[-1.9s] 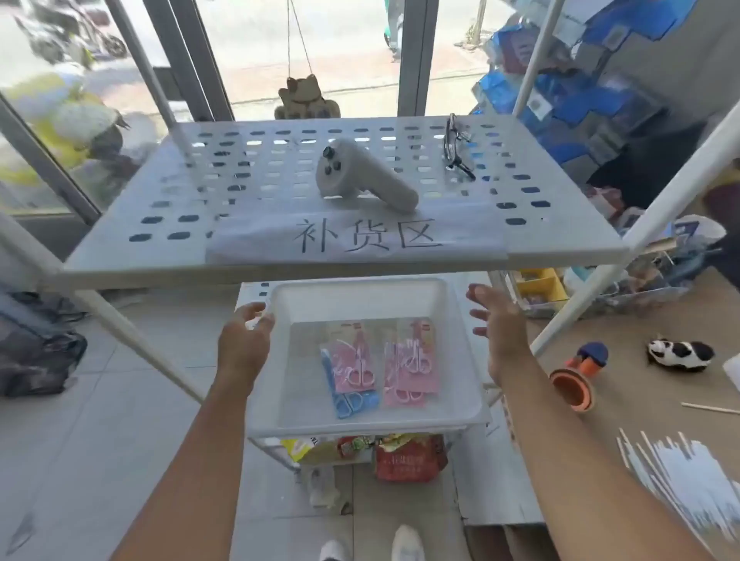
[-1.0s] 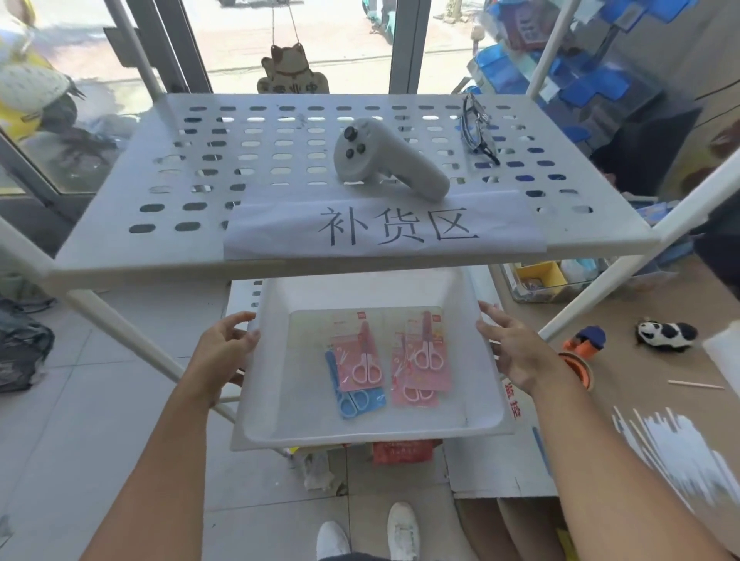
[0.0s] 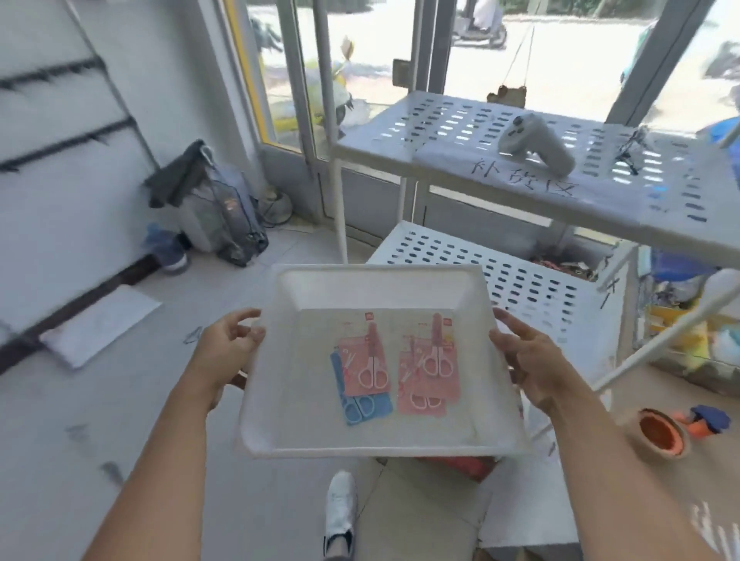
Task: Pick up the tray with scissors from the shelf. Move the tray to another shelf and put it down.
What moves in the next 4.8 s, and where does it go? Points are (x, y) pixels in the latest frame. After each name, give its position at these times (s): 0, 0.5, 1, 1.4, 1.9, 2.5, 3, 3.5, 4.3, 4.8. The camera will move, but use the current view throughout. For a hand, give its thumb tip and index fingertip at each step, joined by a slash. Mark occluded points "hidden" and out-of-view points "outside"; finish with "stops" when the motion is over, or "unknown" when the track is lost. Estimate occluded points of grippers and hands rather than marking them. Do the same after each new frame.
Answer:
white plastic tray: (382, 360) (125, 497) outside outside outside outside outside outside outside outside
left hand: (261, 326)/(264, 311) outside unknown
right hand: (491, 332)/(488, 311) (247, 377)/(239, 349) outside outside outside outside outside outside outside outside

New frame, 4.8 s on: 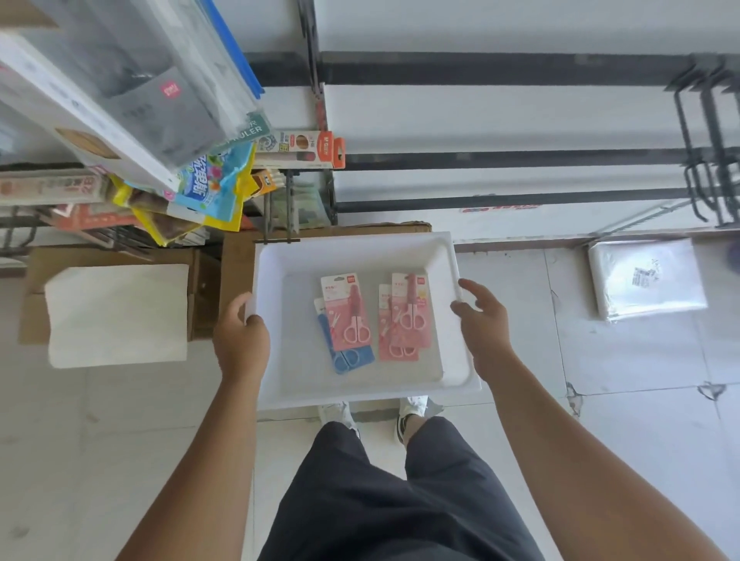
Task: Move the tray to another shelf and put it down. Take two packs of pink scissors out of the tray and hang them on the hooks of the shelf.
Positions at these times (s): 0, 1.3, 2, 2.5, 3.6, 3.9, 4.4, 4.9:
pink scissors pack: (346, 311) (351, 307) (330, 301) (323, 293) (607, 177) hidden hidden hidden
pink scissors pack with yellow star: (410, 310) (410, 310) (406, 305) (384, 306) outside hidden hidden hidden
left hand: (250, 319)/(249, 292) (342, 312)/(333, 295) (314, 302)/(316, 289) (309, 296)/(312, 282) (467, 175)/(495, 108) unknown
right hand: (457, 306)/(457, 281) (415, 301)/(411, 290) (392, 323)/(410, 311) (397, 323)/(393, 307) outside unknown

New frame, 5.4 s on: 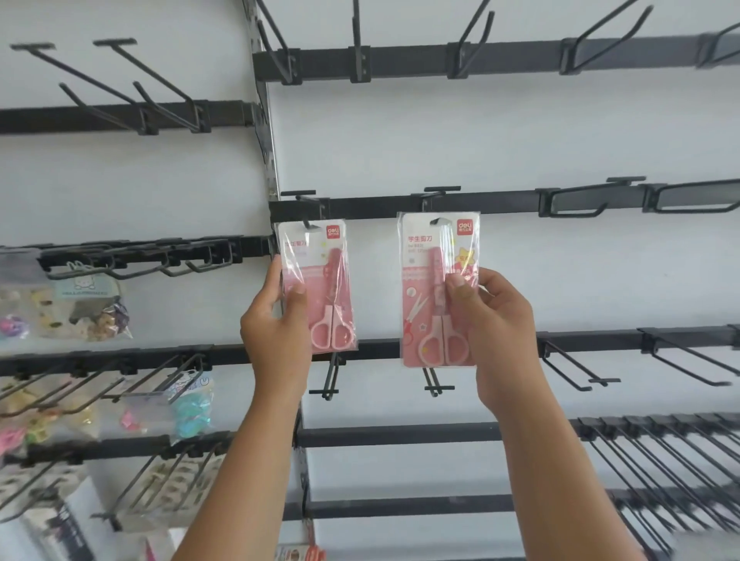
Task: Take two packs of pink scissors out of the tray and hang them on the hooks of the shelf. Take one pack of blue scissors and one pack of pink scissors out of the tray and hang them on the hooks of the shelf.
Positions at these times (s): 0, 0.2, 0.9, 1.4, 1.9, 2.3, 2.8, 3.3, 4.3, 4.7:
pink scissors pack: (318, 287) (321, 284) (322, 282) (327, 280) (339, 284) stops
pink scissors pack with yellow star: (439, 289) (445, 280) (438, 286) (434, 280) stops
left hand: (298, 288)/(279, 253) (305, 288)/(288, 257) (301, 285)/(288, 255) (305, 288)/(293, 264) (300, 350)/(291, 322) (309, 475)/(298, 444) outside outside outside outside
right hand: (453, 276)/(445, 280) (460, 262)/(448, 270) (458, 258)/(447, 273) (457, 264)/(462, 270) (427, 342)/(426, 322) (366, 467)/(365, 433) outside/(332, 557) outside outside outside

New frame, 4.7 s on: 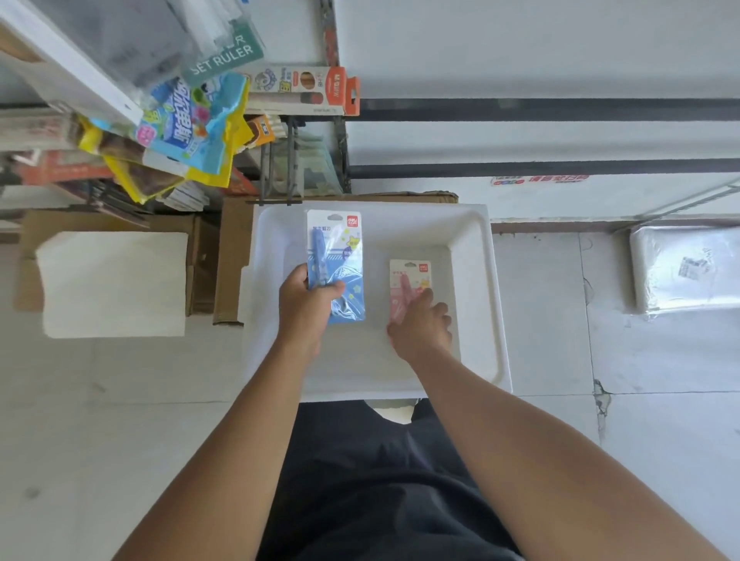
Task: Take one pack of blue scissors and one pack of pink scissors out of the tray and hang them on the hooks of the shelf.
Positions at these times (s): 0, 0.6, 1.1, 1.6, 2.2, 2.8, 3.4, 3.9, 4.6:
pink scissors pack with yellow star: (409, 291) (405, 290) (421, 263) (636, 245) hidden hidden hidden hidden hidden
blue scissors pack: (336, 266) (325, 267) (333, 283) (386, 251) hidden hidden hidden hidden hidden
left hand: (340, 286)/(336, 271) (331, 285)/(322, 271) (338, 303)/(335, 288) (385, 279)/(382, 253) unknown
right hand: (393, 322)/(427, 294) (408, 301)/(413, 291) (414, 293)/(415, 272) (549, 286)/(559, 247) unknown

